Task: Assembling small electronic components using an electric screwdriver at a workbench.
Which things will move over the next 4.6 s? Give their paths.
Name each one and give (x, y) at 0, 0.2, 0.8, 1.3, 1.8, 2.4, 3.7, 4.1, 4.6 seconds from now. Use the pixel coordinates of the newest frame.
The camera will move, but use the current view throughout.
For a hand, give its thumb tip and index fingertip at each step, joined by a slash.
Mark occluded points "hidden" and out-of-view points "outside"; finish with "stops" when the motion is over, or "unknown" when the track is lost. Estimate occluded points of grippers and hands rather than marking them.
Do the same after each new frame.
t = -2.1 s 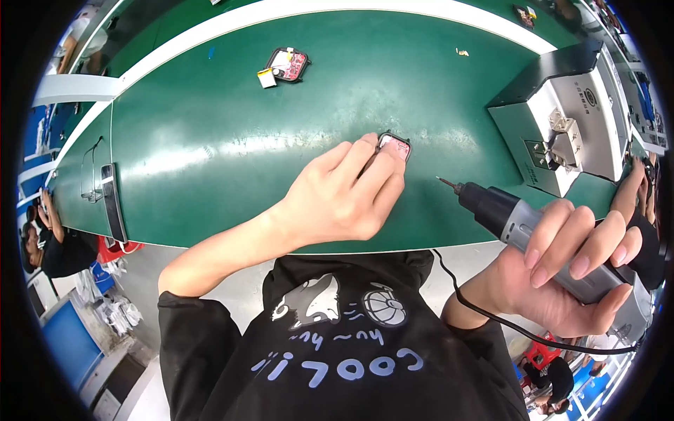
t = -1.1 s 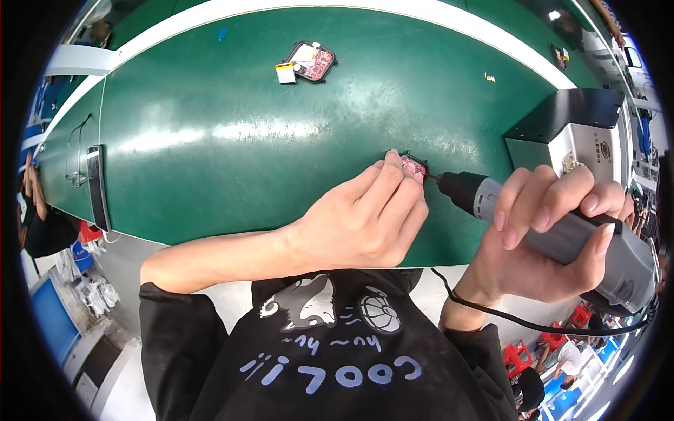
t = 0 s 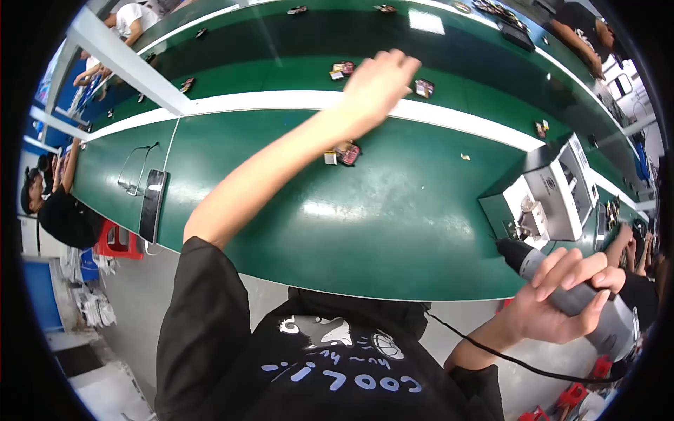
grey electric screwdriver: (569, 293) (600, 259) (595, 232) (588, 219) (544, 233) (508, 222) (494, 233) (540, 248) (587, 227)
black watch case with red circuit board: (341, 71) (349, 89) (373, 147) (393, 203) (410, 215) (408, 216) (412, 217) (411, 189) (437, 92)
left hand: (405, 91)/(413, 69) (345, 68)/(349, 50) (379, 186)/(394, 168) (370, 214)/(391, 198) (391, 230)/(407, 219) (388, 232)/(399, 223) (392, 234)/(406, 222) (389, 201)/(409, 191) (339, 156)/(347, 123)
right hand: (603, 301)/(597, 278) (629, 254)/(622, 235) (617, 207)/(598, 209) (612, 193)/(598, 189) (589, 216)/(568, 201) (547, 202)/(522, 190) (516, 215)/(500, 210) (604, 269)/(589, 243) (623, 205)/(609, 197)

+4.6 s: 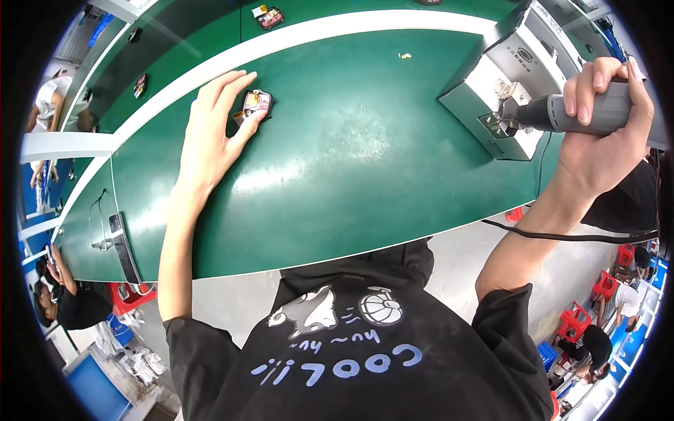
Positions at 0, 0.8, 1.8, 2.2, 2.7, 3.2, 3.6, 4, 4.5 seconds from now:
grey electric screwdriver: (595, 112) (526, 153) (441, 131) (429, 110) (424, 120) (414, 118) (530, 155) (618, 165) (622, 132)
black watch case with red circuit board: (256, 104) (305, 153) (319, 156) (317, 155) (318, 156) (314, 152) (299, 95) outside outside
black watch case with red circuit board: (140, 85) (140, 85) (140, 85) (140, 85) (140, 85) (140, 85) (140, 85) (191, 48) (288, 104)
left hand: (259, 114)/(252, 76) (301, 178)/(315, 152) (319, 185)/(331, 166) (318, 184)/(327, 165) (320, 185)/(329, 168) (321, 185)/(333, 165) (309, 125)/(322, 102) (201, 54)/(187, 37) (290, 126)/(290, 85)
right hand: (634, 83)/(613, 70) (588, 120)/(560, 105) (534, 89)/(474, 71) (472, 53)/(414, 44) (465, 64)/(416, 61) (384, 89)/(382, 92) (560, 136)/(527, 99) unknown

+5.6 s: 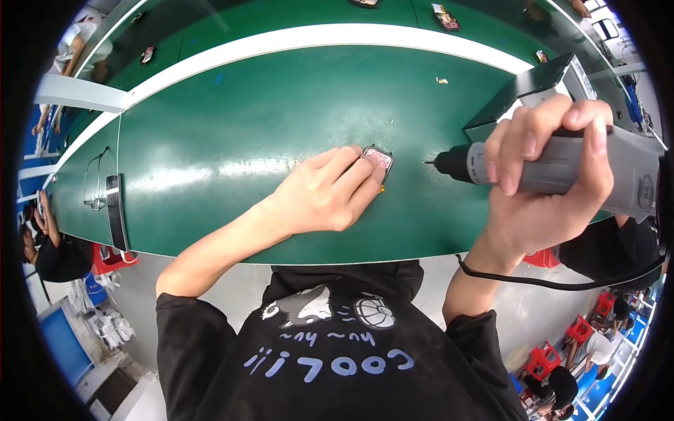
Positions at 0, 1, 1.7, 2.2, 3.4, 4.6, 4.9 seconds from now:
grey electric screwdriver: (553, 166) (509, 144) (520, 158) (558, 209) (527, 196) (530, 213) (531, 216)
black watch case with red circuit board: (376, 162) (371, 156) (371, 159) outside stops
black watch case with red circuit board: (147, 54) (147, 54) (147, 54) (147, 54) (147, 54) (147, 54) (212, 21)
left hand: (357, 179)/(372, 167) (368, 188)/(378, 171) (362, 186)/(377, 171) (377, 63)/(378, 35) (393, 182)/(397, 177) (300, 94)/(301, 50) (224, 30)/(211, 10)
right hand: (604, 141)/(576, 116) (523, 111)/(498, 110) (548, 130)/(520, 117) (624, 211)/(606, 180) (594, 187)/(571, 164) (579, 205)/(562, 182) (570, 209)/(555, 188)

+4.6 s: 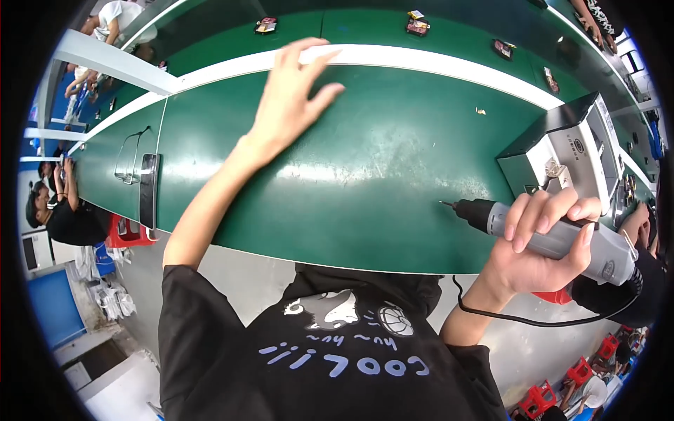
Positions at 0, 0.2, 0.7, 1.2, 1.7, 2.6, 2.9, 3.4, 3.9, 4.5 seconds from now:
grey electric screwdriver: (548, 236) (549, 239) (548, 246) (545, 239) (527, 201) (516, 200) (515, 200) (512, 200) (513, 201) (620, 231)
black watch case with red circuit board: (265, 24) (265, 23) (331, 74) (401, 181) (395, 180) (396, 181) (398, 181) (398, 181) (399, 179) (378, 72)
left hand: (349, 107)/(356, 66) (276, 34)/(265, 12) (331, 87)/(337, 63) (382, 202)/(404, 181) (383, 199)/(389, 191) (382, 204)/(384, 203) (382, 206)/(388, 203) (387, 206)/(391, 205) (390, 207)/(395, 204) (340, 70)/(353, 64)
right hand: (590, 231)/(577, 210) (582, 234)/(571, 215) (584, 241)/(572, 224) (589, 233)/(574, 211) (579, 194)/(553, 167) (567, 192)/(534, 164) (566, 192)/(533, 164) (563, 190)/(530, 168) (516, 183)/(508, 174) unknown

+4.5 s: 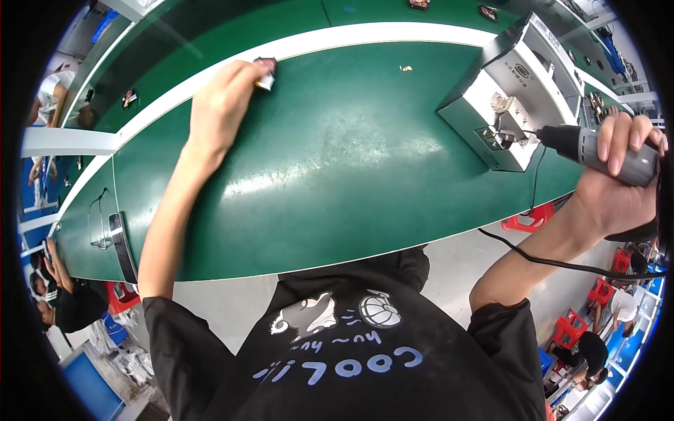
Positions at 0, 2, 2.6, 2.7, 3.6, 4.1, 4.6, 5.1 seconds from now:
grey electric screwdriver: (600, 151) (593, 233) (578, 231) (582, 231) (584, 225) (570, 215) (515, 141) (475, 114)
black watch case with red circuit board: (264, 69) (401, 3) stops
black watch case with red circuit board: (128, 99) (128, 99) (149, 83) (151, 81) (198, 87) (319, 143) (326, 139) (334, 155)
left hand: (250, 78)/(260, 67) (386, 65)/(385, 60) (187, 50)/(184, 36) (164, 75)/(148, 60) (235, 88)/(228, 68) (325, 162)/(340, 139) (336, 156)/(342, 139) (341, 180)/(345, 162)

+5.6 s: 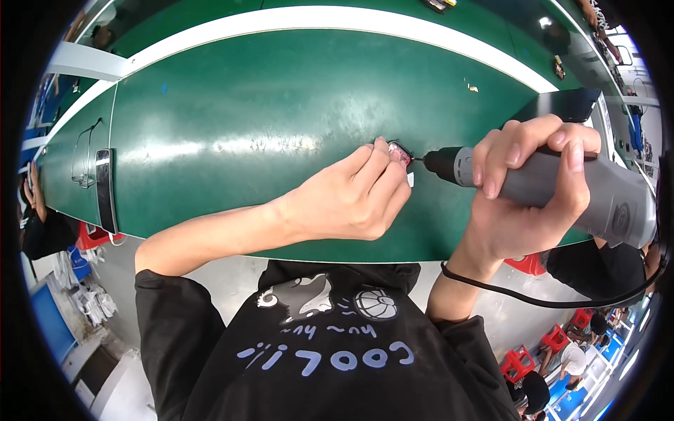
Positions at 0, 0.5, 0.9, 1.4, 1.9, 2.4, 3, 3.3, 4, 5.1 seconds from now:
grey electric screwdriver: (548, 181) (544, 179) (543, 183) (537, 181) (546, 218) (506, 249) (507, 248) (508, 248) (510, 248) (614, 213)
black watch case with red circuit board: (399, 155) (400, 154) (402, 153) (403, 153) (402, 156) (391, 64) outside stops
black watch case with red circuit board: hidden hidden hidden hidden (133, 36) (133, 36) (133, 36) (133, 36) hidden (229, 28)
left hand: (383, 179)/(389, 165) (381, 181)/(389, 164) (382, 181)/(390, 165) (381, 180)/(391, 167) (376, 172)/(392, 161) outside (440, 99)/(459, 79) (443, 123)/(458, 87) (176, 12)/outside (238, 36)/(232, 22)
right hand: (583, 156)/(562, 136) (578, 150)/(552, 137) (576, 157)/(552, 140) (557, 150)/(545, 142) (583, 215)/(568, 195) (543, 256)/(533, 248) unknown

